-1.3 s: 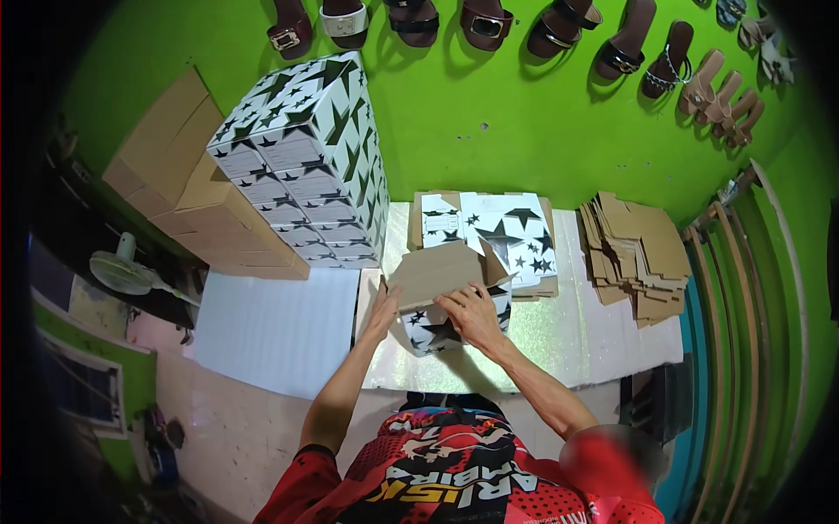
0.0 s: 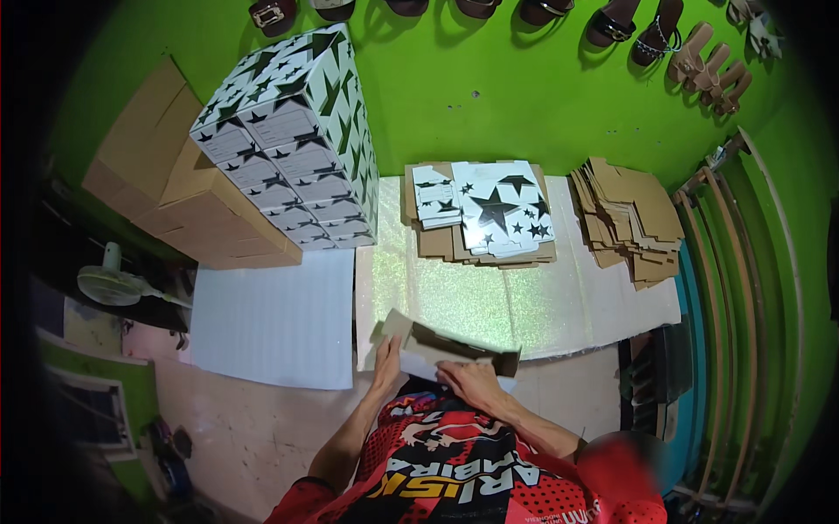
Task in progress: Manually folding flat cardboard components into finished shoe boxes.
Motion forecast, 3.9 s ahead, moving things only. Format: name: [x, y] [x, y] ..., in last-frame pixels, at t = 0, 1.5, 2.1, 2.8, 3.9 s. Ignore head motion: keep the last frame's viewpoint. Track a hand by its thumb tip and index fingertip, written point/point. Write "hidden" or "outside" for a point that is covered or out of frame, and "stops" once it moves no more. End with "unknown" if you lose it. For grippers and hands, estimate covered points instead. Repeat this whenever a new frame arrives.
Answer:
white shoe box with black stars: [446, 356] [463, 327] [455, 325] [451, 315] [451, 314]
left hand: [397, 331]/[390, 331] [447, 324]/[448, 307] unknown
right hand: [441, 373]/[441, 364] [467, 345]/[467, 338] [454, 341]/[462, 310] [457, 330]/[479, 290] [488, 323]/[491, 292]

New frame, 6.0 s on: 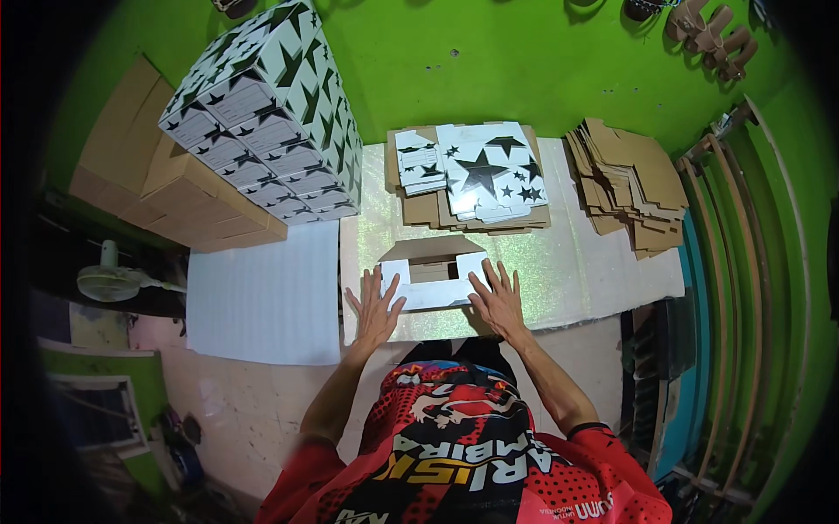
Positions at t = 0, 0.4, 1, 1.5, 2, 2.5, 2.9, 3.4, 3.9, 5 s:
left hand: [400, 299]/[398, 276] [398, 281]/[383, 247] [399, 291]/[394, 273] [418, 304]/[413, 281] [451, 325]/[450, 292] [453, 320]/[452, 293] [443, 314]/[451, 271] [399, 316]/[406, 249] [387, 257]/[373, 258] [366, 329]/[376, 326]
right hand: [473, 295]/[471, 273] [471, 276]/[481, 237] [469, 278]/[473, 261] [437, 280]/[442, 253] [432, 277]/[439, 252] [420, 272]/[423, 253] [433, 254]/[433, 243] [460, 319]/[449, 264] [471, 259]/[499, 248] [489, 302]/[489, 309]

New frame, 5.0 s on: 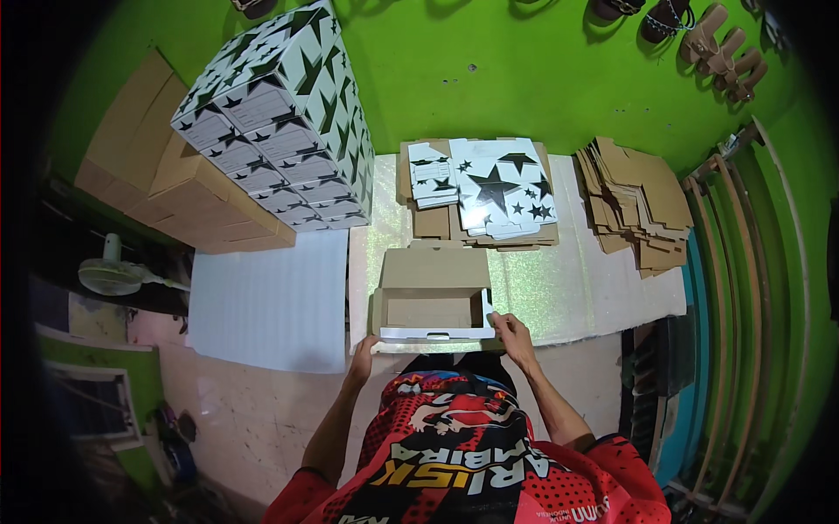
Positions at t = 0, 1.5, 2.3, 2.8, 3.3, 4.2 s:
white shoe box with black stars: [435, 299] [429, 298] [431, 295] [437, 310] stops
left hand: [370, 340]/[380, 338] [370, 306]/[365, 284] [387, 336]/[369, 284] [385, 334]/[373, 292] [407, 347]/[396, 313] [423, 355]/[435, 339]
right hand: [495, 317]/[494, 324] [489, 285]/[487, 269] [488, 299]/[484, 273] [491, 298]/[483, 278] [450, 350]/[445, 313] [451, 339]/[444, 309]

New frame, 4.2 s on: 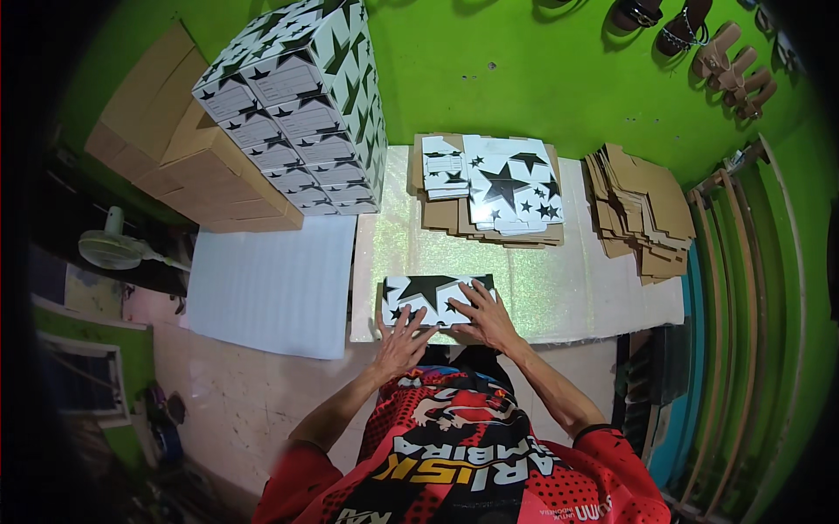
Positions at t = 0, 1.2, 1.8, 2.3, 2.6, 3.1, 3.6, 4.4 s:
white shoe box with black stars: [437, 303] [443, 288] [440, 289] [440, 292] [439, 291] [435, 293] [426, 281] [420, 280]
left hand: [424, 346]/[438, 330] [427, 294]/[430, 281] [430, 296]/[429, 289] [430, 298]/[426, 292] [432, 294]/[429, 286] [427, 309]/[433, 299] [429, 318]/[413, 289] [420, 254]/[400, 224]
right hand: [454, 330]/[450, 300] [446, 292]/[449, 282] [446, 295]/[452, 292] [443, 295]/[455, 294] [444, 294]/[453, 286] [438, 313]/[455, 295] [454, 336]/[445, 302] [439, 307]/[446, 270]

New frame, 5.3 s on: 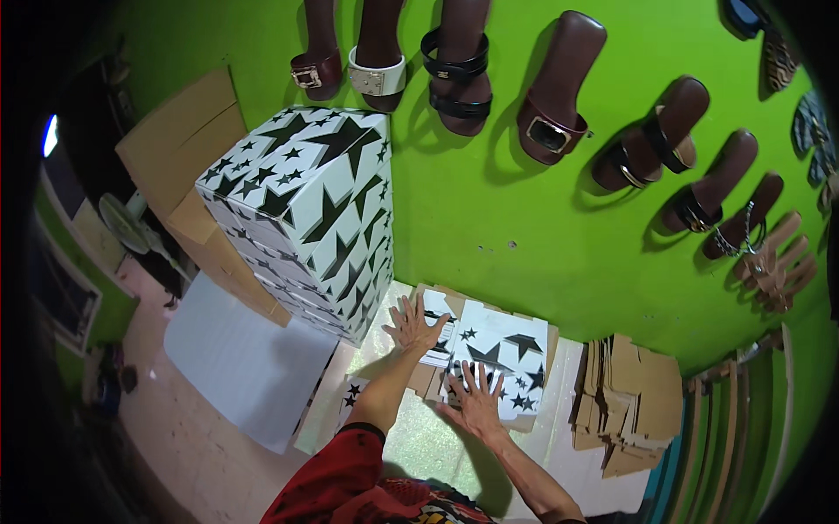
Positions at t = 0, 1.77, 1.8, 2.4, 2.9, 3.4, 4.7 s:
white shoe box with black stars: [357, 398] [357, 398] [357, 398] [362, 431] [386, 345] [400, 321] [395, 319]
white shoe box with black stars: [482, 356] [533, 385] stops
stack of flat star-printed box blanks: [477, 362] [521, 383] stops
left hand: [450, 317]/[419, 296] [483, 347]/[450, 323] [475, 347]/[447, 322] [359, 486]/[353, 444] [377, 401]/[391, 377] [405, 374]/[414, 351] [479, 373]/[459, 344]
right hand: [437, 408]/[450, 378] [458, 432]/[483, 398] [452, 433]/[476, 398] [368, 485]/[359, 450] [384, 434]/[390, 407] [406, 466]/[426, 444] [495, 426]/[525, 397]

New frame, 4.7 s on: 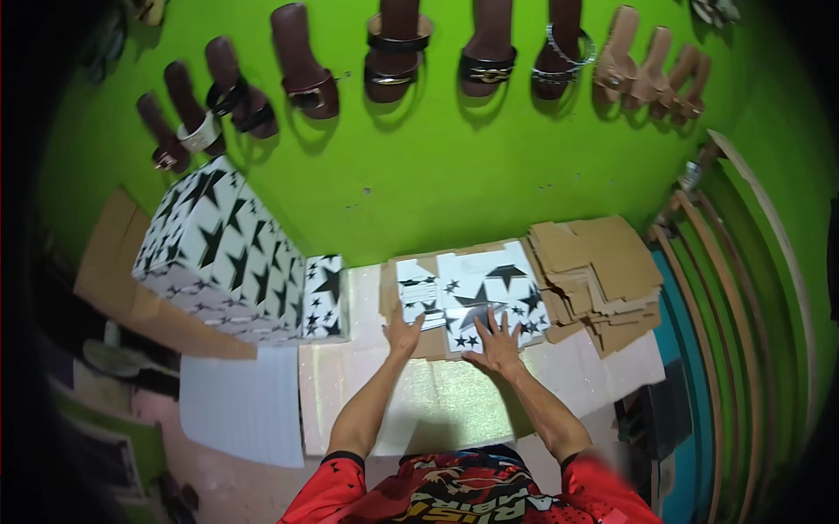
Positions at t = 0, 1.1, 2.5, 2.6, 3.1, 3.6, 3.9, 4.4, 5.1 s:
white shoe box with black stars: [472, 301] [411, 405] [364, 429] [367, 429] [375, 426] [379, 432] [378, 432] [368, 422] [377, 420]
left hand: [425, 316]/[398, 300] [380, 412]/[350, 395] [334, 412]/[325, 388] [338, 416]/[331, 393] [344, 414]/[343, 402] [335, 405]/[332, 391] [344, 410]/[339, 392] [326, 415]/[319, 395] [379, 415]/[364, 389]
right hand: [462, 357]/[478, 318] [429, 398]/[408, 363] [372, 446]/[368, 437] [369, 447]/[369, 440] [401, 418]/[416, 394] [417, 456]/[416, 405] [388, 417]/[399, 397] [382, 391]/[393, 364] [387, 421]/[393, 386]

